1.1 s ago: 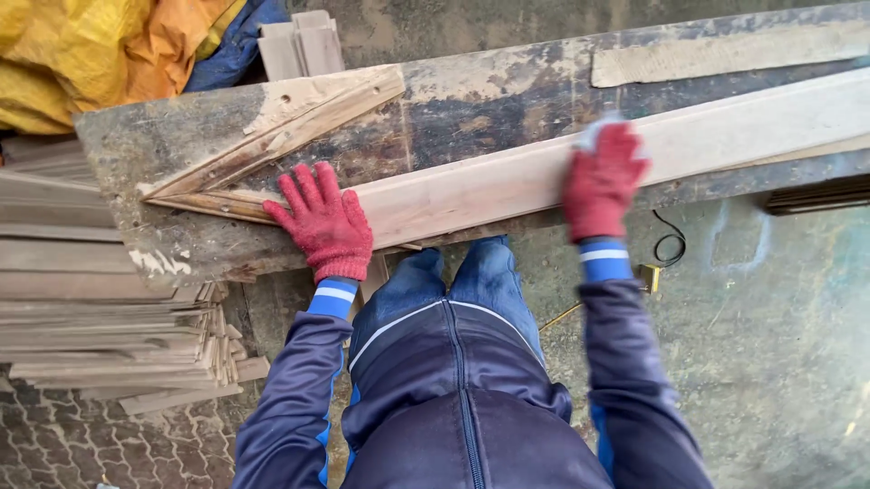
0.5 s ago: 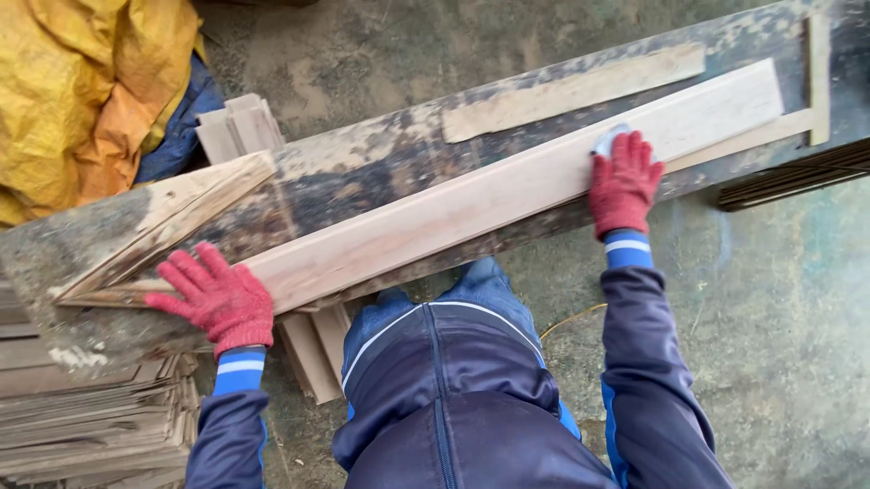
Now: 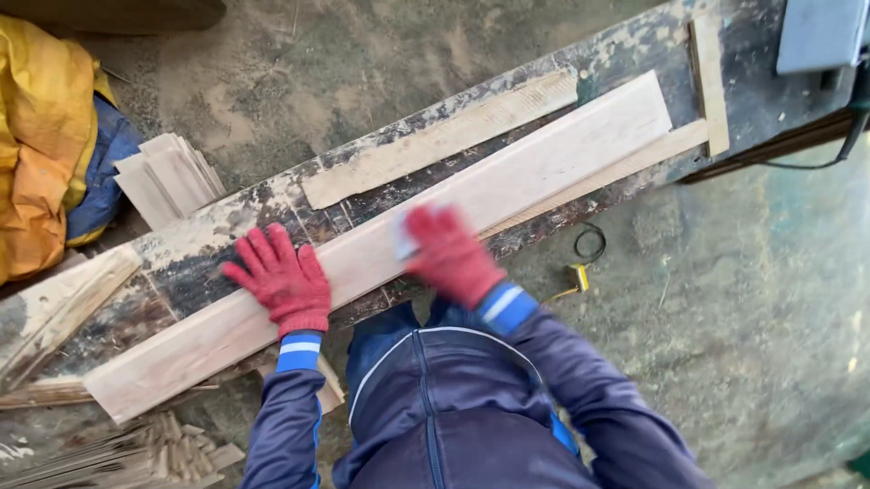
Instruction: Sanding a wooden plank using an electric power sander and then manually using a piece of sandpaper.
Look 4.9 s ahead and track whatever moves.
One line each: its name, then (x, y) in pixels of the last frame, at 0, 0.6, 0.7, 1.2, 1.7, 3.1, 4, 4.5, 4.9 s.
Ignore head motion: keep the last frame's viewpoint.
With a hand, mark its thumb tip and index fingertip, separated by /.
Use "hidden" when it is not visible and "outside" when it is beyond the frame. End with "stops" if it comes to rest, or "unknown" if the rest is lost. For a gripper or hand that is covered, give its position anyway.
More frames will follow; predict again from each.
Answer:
small pale blue sandpaper piece: (412, 234) (492, 188) (598, 124) (532, 172) (509, 190) (543, 184) (569, 174) (604, 147) (506, 208)
right hand: (411, 269)/(409, 227) (480, 226)/(472, 200) (563, 154)/(581, 126) (511, 205)/(528, 159) (496, 221)/(517, 168) (532, 217)/(556, 173) (548, 208)/(569, 163) (569, 184)/(581, 152) (501, 244)/(505, 195)

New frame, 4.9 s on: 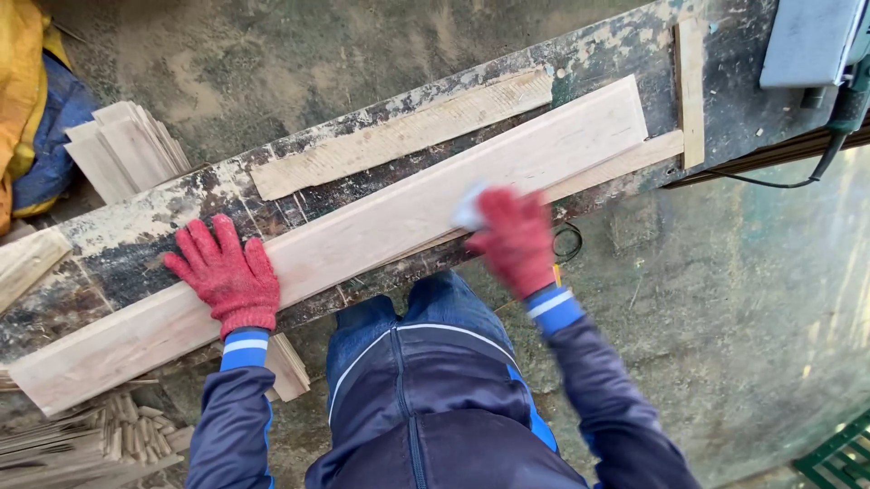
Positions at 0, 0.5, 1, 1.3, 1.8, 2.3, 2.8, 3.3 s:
small pale blue sandpaper piece: (474, 206) (474, 194) (340, 243) (503, 171) (454, 213) (397, 236) (318, 276) (260, 307)
left hand: (256, 240)/(218, 217) (256, 238)/(218, 213) (250, 243)/(206, 221) (178, 285)/(111, 266) (142, 292)/(76, 284) (142, 294)/(81, 285) (138, 295)/(81, 285) (132, 298)/(80, 287)
right hand: (468, 244)/(473, 193) (469, 231)/(492, 174) (354, 279)/(357, 221) (476, 208)/(494, 166) (424, 252)/(429, 211) (374, 278)/(378, 235) (329, 309)/(307, 272) (290, 325)/(253, 306)

